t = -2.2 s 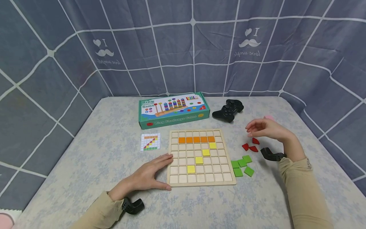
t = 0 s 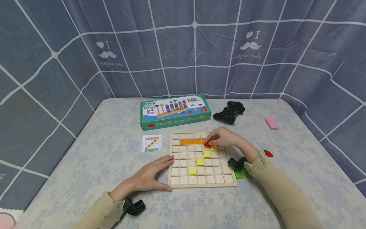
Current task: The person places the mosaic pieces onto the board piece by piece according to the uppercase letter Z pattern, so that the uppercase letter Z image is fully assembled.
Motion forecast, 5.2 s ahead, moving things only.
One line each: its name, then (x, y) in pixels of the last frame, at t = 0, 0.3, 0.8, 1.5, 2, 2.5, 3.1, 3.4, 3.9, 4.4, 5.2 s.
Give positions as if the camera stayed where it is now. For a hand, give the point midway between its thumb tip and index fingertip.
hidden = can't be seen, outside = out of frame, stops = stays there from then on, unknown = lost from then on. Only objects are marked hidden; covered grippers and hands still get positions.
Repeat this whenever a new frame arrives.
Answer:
red quarter-circle tile: (246, 149) (246, 149) (246, 149) (246, 149) (246, 148) (245, 148) (229, 143) (210, 147) (200, 154) stops
right hand: (206, 144) (204, 148) (215, 142) (243, 144) (243, 148) (243, 149) (229, 147) (209, 148) (197, 152) (197, 153) (225, 141)

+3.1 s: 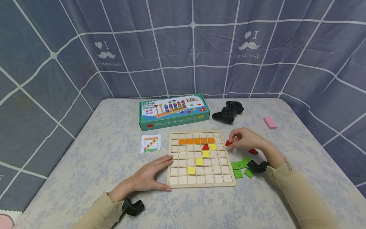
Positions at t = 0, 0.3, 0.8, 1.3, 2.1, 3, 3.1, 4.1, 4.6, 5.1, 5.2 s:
red quarter-circle tile: (228, 143) (209, 147) (199, 154) stops
red quarter-circle tile: (253, 151) (253, 151) (253, 151) (253, 151) (253, 151) (252, 150) (252, 150) (240, 142) (210, 152) (192, 161) (191, 163)
right hand: (228, 146) (208, 148) (196, 152) (196, 153) (224, 140) (250, 149) (251, 149) (235, 145) (207, 152) (190, 159) (189, 160)

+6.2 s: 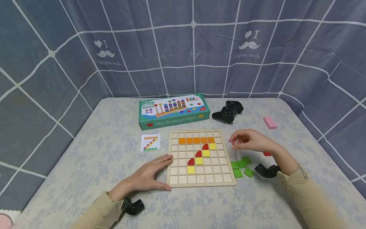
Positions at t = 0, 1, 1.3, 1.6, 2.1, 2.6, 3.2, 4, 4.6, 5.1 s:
red quarter-circle tile: (267, 154) (267, 154) (266, 153) (266, 152) (263, 151) (247, 147) (193, 161) (184, 171) stops
right hand: (230, 146) (257, 146) (260, 149) (263, 152) (260, 152) (244, 149) (192, 160) (180, 169) (181, 169) (186, 163)

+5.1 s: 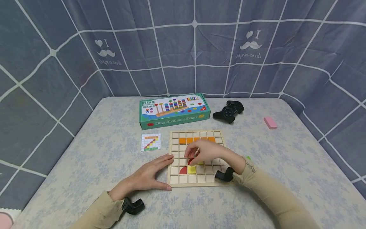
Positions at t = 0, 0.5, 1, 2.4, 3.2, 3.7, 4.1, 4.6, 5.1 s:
green square tile: (249, 158) (249, 158) (249, 158) (250, 158) (202, 162) (183, 175) stops
right hand: (187, 162) (223, 150) (244, 155) (249, 159) (202, 161) (183, 174) (184, 176) (204, 161) (235, 153)

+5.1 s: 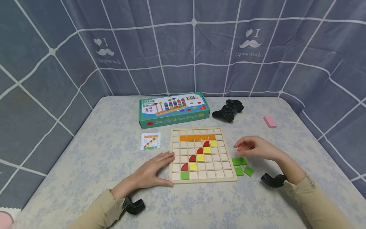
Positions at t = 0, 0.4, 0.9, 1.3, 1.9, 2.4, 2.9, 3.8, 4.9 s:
green square tile: (243, 161) (243, 161) (243, 162) (244, 162) (226, 163) (200, 174) (193, 175) stops
right hand: (235, 152) (240, 156) (241, 160) (242, 163) (225, 164) (198, 172) (192, 173) (228, 159) (233, 161)

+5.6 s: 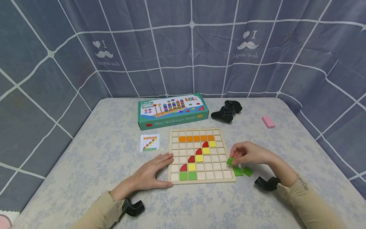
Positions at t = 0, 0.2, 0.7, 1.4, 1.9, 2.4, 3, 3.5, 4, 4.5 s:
green square tile: (231, 162) (219, 167) (201, 175) stops
green square tile: (238, 172) (238, 172) (238, 172) (238, 172) (238, 172) (238, 172) (238, 172) (238, 172) (236, 176) (213, 173)
right hand: (230, 162) (218, 166) (201, 172) (214, 170) (232, 164) (237, 166) (236, 169) (237, 172) (235, 175) (213, 172)

